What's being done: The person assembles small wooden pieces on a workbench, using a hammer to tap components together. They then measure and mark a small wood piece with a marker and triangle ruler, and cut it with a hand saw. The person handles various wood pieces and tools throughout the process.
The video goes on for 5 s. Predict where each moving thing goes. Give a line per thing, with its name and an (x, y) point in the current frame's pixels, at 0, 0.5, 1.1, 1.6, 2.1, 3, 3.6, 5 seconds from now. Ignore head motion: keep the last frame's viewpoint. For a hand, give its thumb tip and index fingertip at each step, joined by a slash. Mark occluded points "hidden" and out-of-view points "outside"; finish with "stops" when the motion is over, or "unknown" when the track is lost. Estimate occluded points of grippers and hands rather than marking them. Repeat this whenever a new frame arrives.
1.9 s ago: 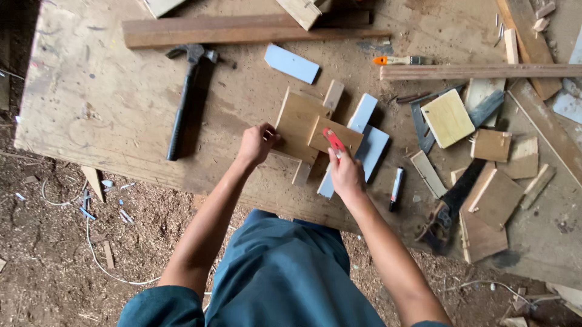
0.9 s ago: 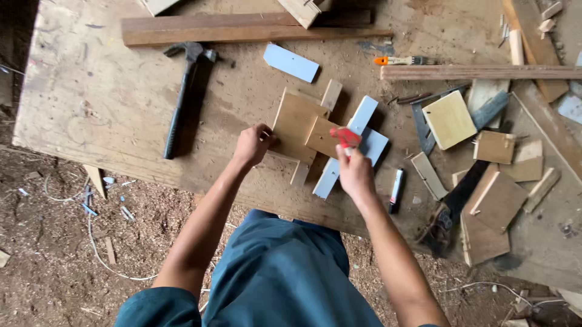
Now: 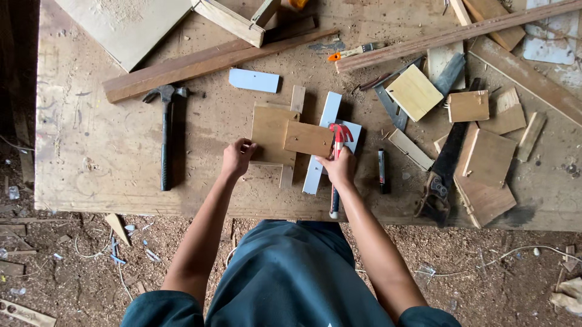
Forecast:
red claw hammer: (337, 159) (340, 149) (343, 150) (334, 149) (358, 156) (358, 146) (345, 136) (329, 137)
nailed wooden assembly: (305, 139) (303, 135) (299, 137) (297, 137) (304, 134) (310, 99) (275, 94) (270, 137)
left hand: (254, 144)/(250, 144) (254, 148)/(250, 146) (251, 141)/(241, 138) (255, 141)/(245, 133) (252, 139)/(242, 118) (255, 120)/(251, 94) (233, 105)/(231, 89) (224, 138)/(208, 135)
right hand: (316, 157)/(333, 152) (320, 153)/(335, 147) (324, 148)/(335, 140) (319, 147)/(328, 140) (340, 148)/(349, 158) (342, 135)/(351, 144) (329, 131)/(334, 127) (311, 130)/(327, 132)

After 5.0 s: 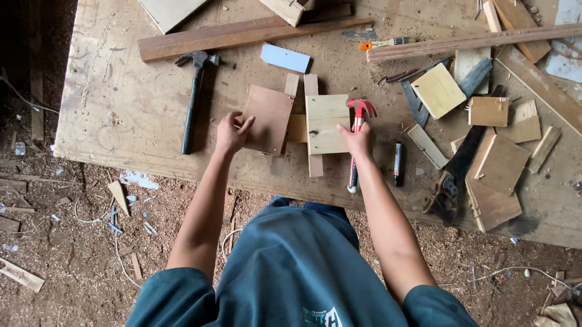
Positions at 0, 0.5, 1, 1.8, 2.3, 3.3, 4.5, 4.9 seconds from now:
red claw hammer: (356, 136) (356, 143) (356, 146) (343, 112) (344, 112) (372, 160) (384, 168) (384, 168)
nailed wooden assembly: (298, 125) (302, 120) (306, 117) (300, 120) (302, 121) (311, 121) (340, 143) (340, 143)
left hand: (254, 119)/(239, 113) (262, 104)/(247, 111) (264, 99)/(249, 104) (292, 125)/(259, 81) (293, 124)/(263, 78) (295, 136)/(269, 98) (464, 237)/(485, 191) (486, 240)/(494, 200)
right hand: (340, 127)/(355, 131) (338, 131)/(355, 136) (342, 131)/(359, 137) (320, 119)/(343, 100) (321, 124)/(345, 115) (363, 148)/(369, 157) (509, 197)/(463, 150) (478, 202)/(444, 173)

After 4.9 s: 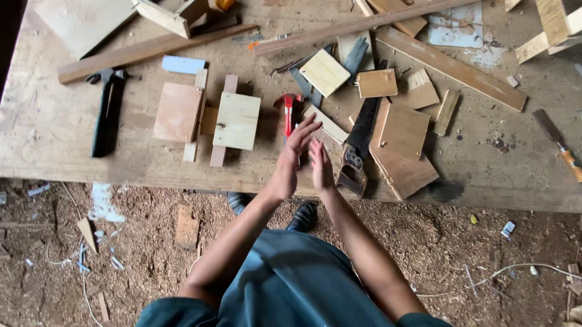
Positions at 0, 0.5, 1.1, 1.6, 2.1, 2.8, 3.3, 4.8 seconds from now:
square brown plywood panel: (404, 132) (404, 132) (404, 132) (404, 132) (398, 149) (408, 143) (395, 157) (385, 170)
left hand: (292, 151)/(308, 122) (281, 141)/(308, 137) (310, 173)/(315, 171) (354, 183)/(355, 182) (370, 165)/(369, 166) (379, 164)/(375, 164) (379, 162)/(379, 161) (369, 161)/(370, 153)
right hand: (319, 135)/(307, 126) (293, 150)/(301, 118) (314, 180)/(316, 172) (344, 205)/(351, 201) (373, 178)/(405, 172) (389, 159)/(426, 132) (398, 168)/(429, 138) (399, 177)/(411, 171)

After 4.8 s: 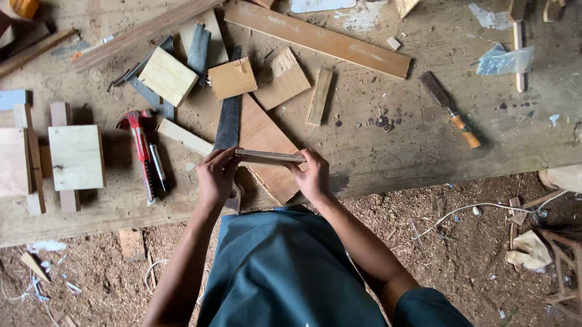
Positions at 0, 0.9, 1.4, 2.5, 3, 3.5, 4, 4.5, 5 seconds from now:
square brown plywood panel: (270, 157) (278, 147) (256, 109) stops
long layered plywood strip: (164, 23) (164, 23) (164, 23) (164, 23) (164, 23) (164, 23) outside (100, 26) (100, 26)
left hand: (239, 156)/(238, 146) (234, 159)/(230, 144) (248, 161)/(247, 150) (111, 213)/(112, 202) (92, 196)/(99, 185) (96, 150)/(105, 143) (77, 109)/(89, 105) (88, 105)/(100, 101) (16, 137)/(25, 131)
right hand: (285, 161)/(296, 154) (298, 144)/(310, 131) (273, 175)/(277, 178) (132, 220)/(142, 212) (98, 204)/(110, 199) (141, 116)/(145, 116) (138, 29)/(147, 38) (116, 79)/(122, 86) (40, 108)/(48, 103)

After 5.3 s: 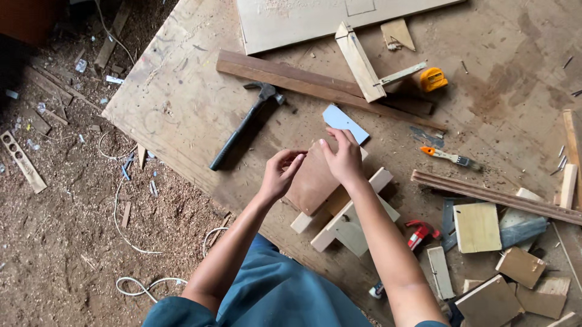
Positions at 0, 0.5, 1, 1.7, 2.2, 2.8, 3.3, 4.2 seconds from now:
long tapered wooden stick: (327, 94) (330, 108) (337, 116) (315, 39) (368, 185) (435, 237) (406, 276) (427, 278)
left hand: (302, 160)/(305, 155) (270, 120)/(275, 118) (274, 117)/(280, 115) (289, 142)/(303, 136) (316, 195)/(323, 194) (329, 245)/(340, 232) (304, 206)/(308, 192) (296, 187)/(300, 180)
right hand: (323, 143)/(329, 131) (318, 117)/(328, 98) (333, 118)/(331, 115) (292, 122)/(310, 135) (353, 185)/(361, 199) (365, 235)/(378, 248) (406, 275)/(398, 276) (434, 272)/(424, 272)

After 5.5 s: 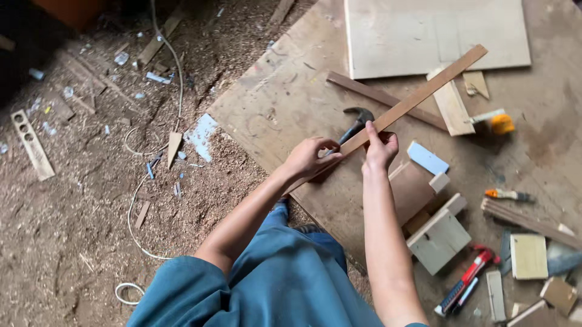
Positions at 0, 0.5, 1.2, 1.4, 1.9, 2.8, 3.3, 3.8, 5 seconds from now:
long tapered wooden stick: (380, 124) (341, 103) (351, 103) stops
black claw hammer: (349, 132) (349, 132) (351, 145) (360, 153) (361, 168) (356, 176) stops
small light blue wood piece: (427, 159) (427, 159) (427, 159) (427, 159) (427, 159) (436, 188) (445, 226) (425, 303) outside
left hand: (339, 160)/(336, 151) (317, 150)/(311, 140) (333, 168)/(329, 159) (341, 176)/(335, 163) (357, 177)/(346, 169) (358, 196)/(356, 189) (392, 211)/(393, 197) (378, 269)/(373, 262) outside
right hand: (371, 126)/(378, 135) (364, 101)/(363, 115) (380, 178)/(378, 181) (375, 200)/(373, 205) (367, 222)/(363, 224) (401, 184)/(413, 171) (398, 207)/(401, 209) (383, 269)/(383, 267) outside

